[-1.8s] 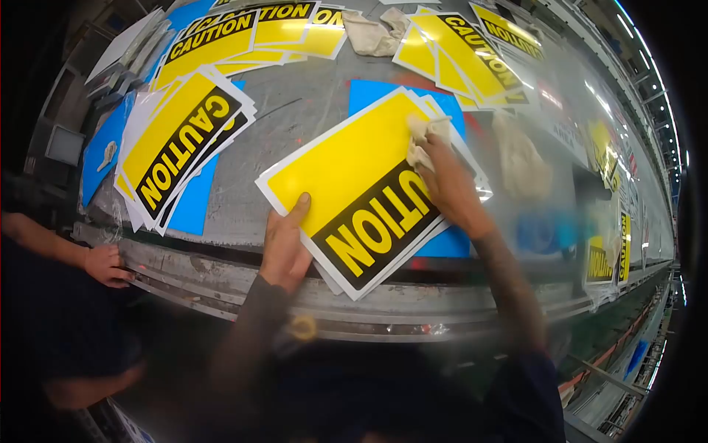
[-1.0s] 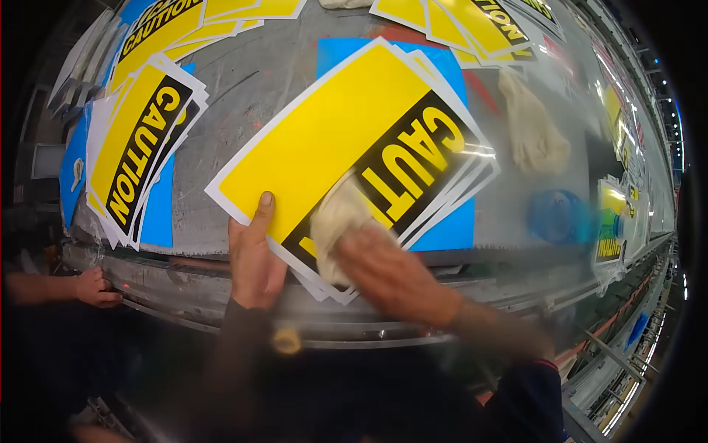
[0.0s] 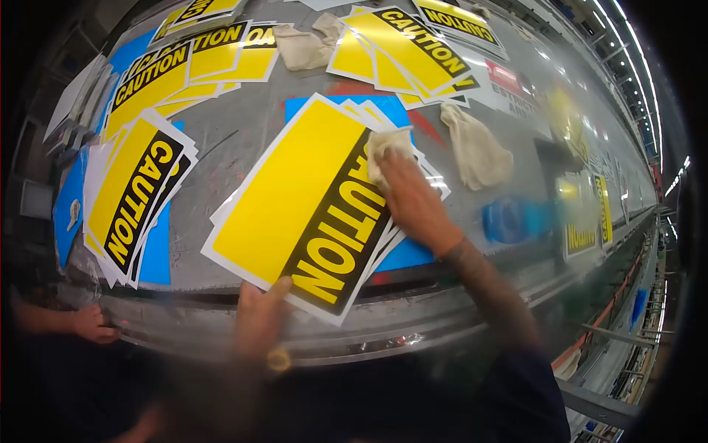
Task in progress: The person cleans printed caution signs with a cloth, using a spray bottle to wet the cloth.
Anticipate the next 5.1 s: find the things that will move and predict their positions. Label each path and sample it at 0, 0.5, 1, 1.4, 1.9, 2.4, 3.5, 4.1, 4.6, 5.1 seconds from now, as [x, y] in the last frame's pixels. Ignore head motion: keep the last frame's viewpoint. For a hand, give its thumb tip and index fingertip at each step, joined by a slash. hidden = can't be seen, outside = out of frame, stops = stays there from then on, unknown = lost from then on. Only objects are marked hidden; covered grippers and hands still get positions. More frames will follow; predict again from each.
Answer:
cream wiping cloth: [388, 151] [388, 165] [361, 142] [306, 216] [374, 151] [333, 228] [381, 159] [365, 166] stops
yellow caution sign: [310, 207] [314, 204] [307, 205] [313, 207] [306, 212] [310, 208] [142, 182] [137, 187] stops
left hand: [287, 281]/[277, 256] [287, 281]/[273, 259] [288, 281]/[279, 258] [283, 278]/[279, 255] [278, 272]/[277, 247] [272, 259]/[294, 245] [109, 238]/[91, 239] [242, 260]/[210, 212] [214, 243]/[207, 201] [204, 226]/[207, 184]
right hand: [383, 199]/[373, 169] [374, 207]/[375, 171] [360, 182]/[353, 149] [335, 249]/[311, 220] [370, 198]/[360, 165] [351, 279]/[323, 250] [390, 186]/[377, 163] [381, 199]/[362, 174] stops

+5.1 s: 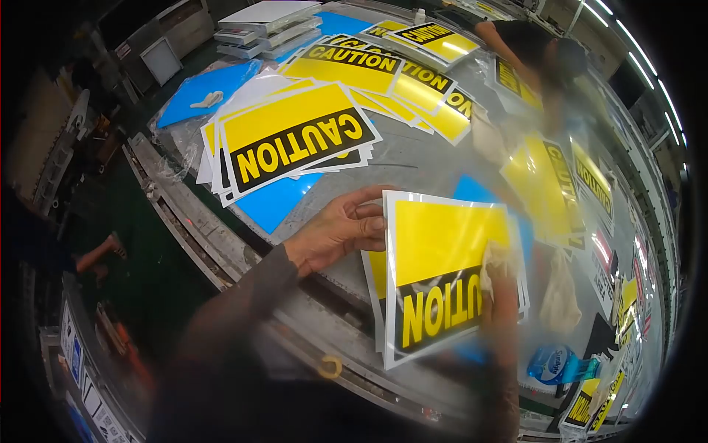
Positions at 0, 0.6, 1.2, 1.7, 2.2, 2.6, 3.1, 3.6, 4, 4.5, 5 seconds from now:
cream wiping cloth: [499, 264] [493, 266] [472, 261] [451, 256] [401, 282] [433, 281] [528, 296] [522, 306] [516, 294] [535, 294] [545, 297]
yellow caution sign: [445, 275] [449, 273] [473, 272] [435, 272] [448, 266] [444, 266] [444, 267] [443, 268] [444, 269] [518, 172] [556, 196]
left hand: [386, 223]/[395, 192] [392, 228]/[392, 192] [448, 231]/[454, 189] [391, 243]/[396, 233] [391, 252]/[393, 238] [394, 254]/[394, 236] [396, 256]/[391, 238] [390, 255]/[384, 237] [390, 257]/[386, 238] [480, 155]/[479, 145] [540, 200]/[534, 198]
right hand: [488, 294]/[491, 268] [486, 296]/[486, 269] [484, 294]/[488, 267] [431, 296]/[438, 267] [412, 314]/[411, 294] [429, 315]/[429, 297] [497, 319]/[507, 299] [498, 325]/[507, 311] [493, 316]/[502, 299] [522, 310]/[528, 296] [520, 317]/[533, 297]

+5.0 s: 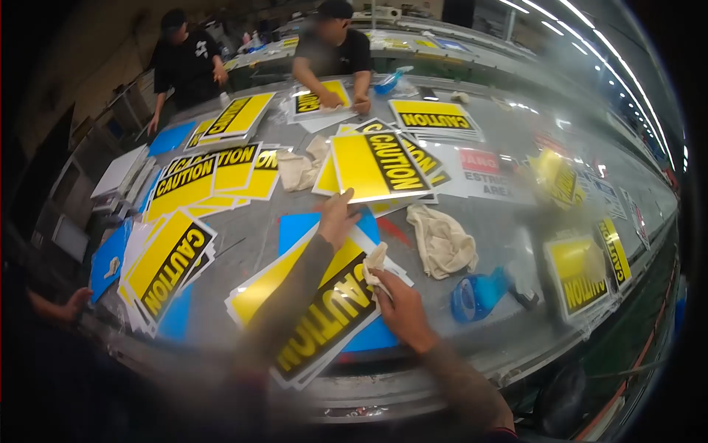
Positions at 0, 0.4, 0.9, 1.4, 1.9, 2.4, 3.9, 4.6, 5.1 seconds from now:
cream wiping cloth: [375, 264] [349, 302] [307, 305] [318, 306] [204, 308] [274, 370] [348, 344] [337, 294] [342, 293]
yellow caution sign: [315, 310] [308, 303] [302, 307] [302, 296] [311, 308] [311, 308] [311, 308] [314, 310] [317, 310]
blue spray bottle: [483, 295] [483, 295] [483, 295] [479, 294] [394, 339] [357, 349] [481, 292] stops
left hand: [345, 188]/[349, 188] [232, 315]/[216, 294] [237, 318]/[217, 297] [271, 314]/[262, 282] [220, 329]/[211, 304] [267, 379]/[278, 366] [315, 357]/[316, 321] [247, 311]/[237, 290] [247, 305]/[236, 290]
right hand: [379, 291]/[374, 270] [358, 302]/[357, 290] [332, 333]/[320, 298] [497, 278]/[523, 252] [371, 361]/[367, 324] [333, 365]/[335, 331] [372, 351]/[383, 314] [331, 333]/[341, 293] [336, 334]/[342, 293]

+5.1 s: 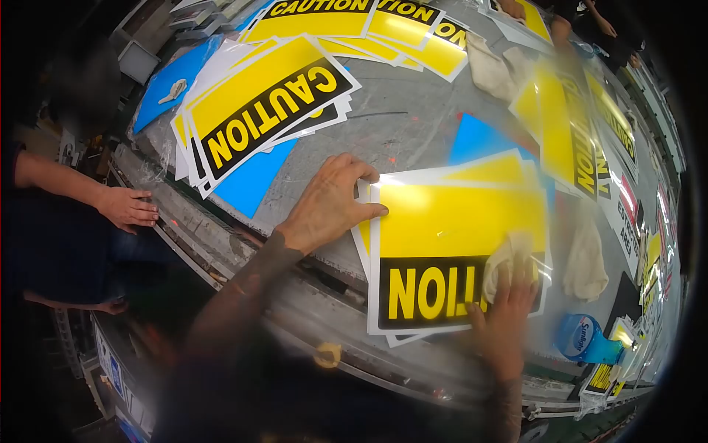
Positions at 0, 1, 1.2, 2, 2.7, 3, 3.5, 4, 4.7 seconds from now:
cream wiping cloth: [509, 266] [508, 265] [507, 264] [430, 226] [470, 199] [468, 255] [520, 256] [389, 274] hidden
yellow caution sign: [456, 255] [461, 250] [460, 249] [460, 254] [458, 248] [460, 249] [453, 244] [460, 240] [458, 230]
left hand: [381, 213]/[371, 182] [383, 182]/[393, 159] [382, 178]/[390, 156] [399, 219]/[406, 195] [394, 219]/[401, 199] [393, 219]/[397, 198] [384, 216]/[386, 196] [388, 220]/[392, 200] [410, 264]/[409, 252]
right hand: [468, 302]/[504, 261] [469, 303]/[502, 263] [470, 302]/[503, 263] [435, 265]/[443, 234] [462, 242]/[464, 213] [478, 278]/[483, 251] [491, 290]/[502, 262] [395, 320]/[393, 295] [498, 253]/[508, 225]

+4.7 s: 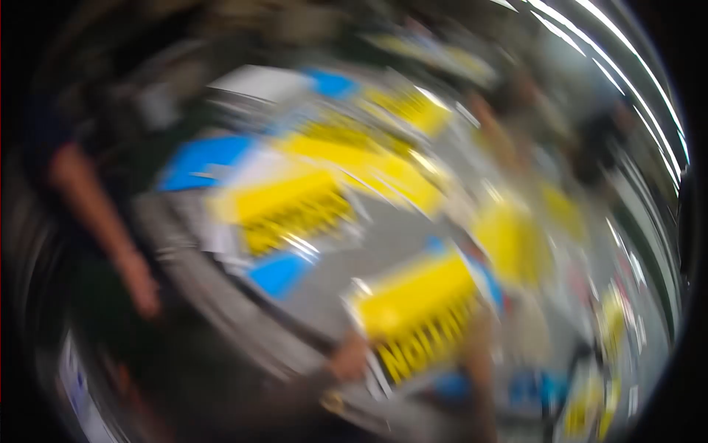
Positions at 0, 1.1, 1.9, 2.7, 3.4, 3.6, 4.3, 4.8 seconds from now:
cream wiping cloth: hidden [416, 260] [442, 293] [438, 311] stops
stack of caution signs in plastic wrap: [581, 412] [581, 412] [581, 412] [583, 399] [587, 398] [594, 402] [619, 413] [651, 303]
small crumpled beige rag: hidden hidden [597, 401] [597, 401] [600, 401] [609, 396] [589, 379] [589, 379]
left hand: [386, 336]/[385, 330] [373, 328]/[369, 307] [370, 321]/[373, 320] [370, 320]/[370, 319] [374, 320]/[373, 322] [374, 321]/[373, 321] [366, 316]/[371, 318] [371, 321]/[372, 311]
right hand: [449, 327]/[456, 307] [427, 273]/[426, 257] [424, 325]/[439, 299] [564, 423]/[563, 413] [577, 418]/[577, 418] [591, 419]/[592, 421] unknown

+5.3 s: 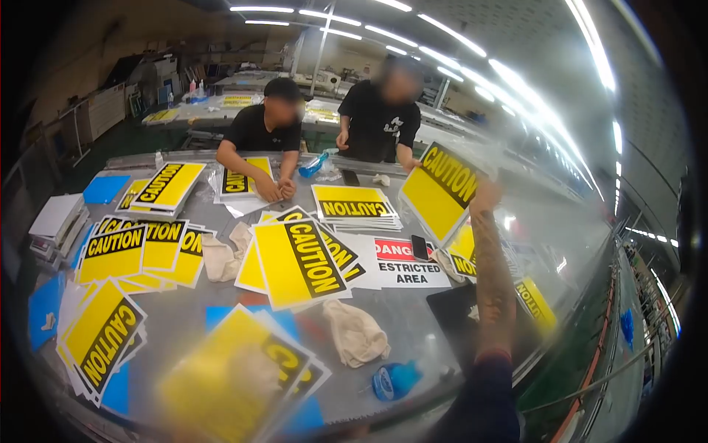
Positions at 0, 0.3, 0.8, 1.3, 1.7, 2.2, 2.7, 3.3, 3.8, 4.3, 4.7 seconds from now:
cream wiping cloth: [254, 371] [254, 371] [254, 371] [254, 371] [231, 379] [281, 343] [235, 389] [216, 412] [200, 374] [199, 365] [218, 358]
yellow caution sign: [232, 377] [232, 376] [234, 376] [213, 378] [210, 381] [212, 379] [206, 378] [212, 372] [215, 378] [216, 379] [231, 379]
stack of caution signs in plastic wrap: [439, 192] [429, 176] [376, 181] stops
left hand: [194, 406]/[194, 396] [196, 407]/[189, 390] [196, 408]/[191, 392] [175, 392]/[177, 379] [182, 395]/[182, 382] [184, 397]/[182, 384] [169, 386]/[181, 378] [178, 391]/[187, 384] [192, 403]/[189, 384] stops
right hand: [477, 172]/[490, 165] [456, 190]/[457, 186] [511, 207]/[508, 196] [330, 334]/[339, 310] [213, 393]/[203, 375] [248, 375]/[240, 357] [211, 414]/[201, 391] [203, 427]/[188, 410] [190, 388]/[177, 372] [191, 379]/[180, 362] [215, 379]/[205, 364]

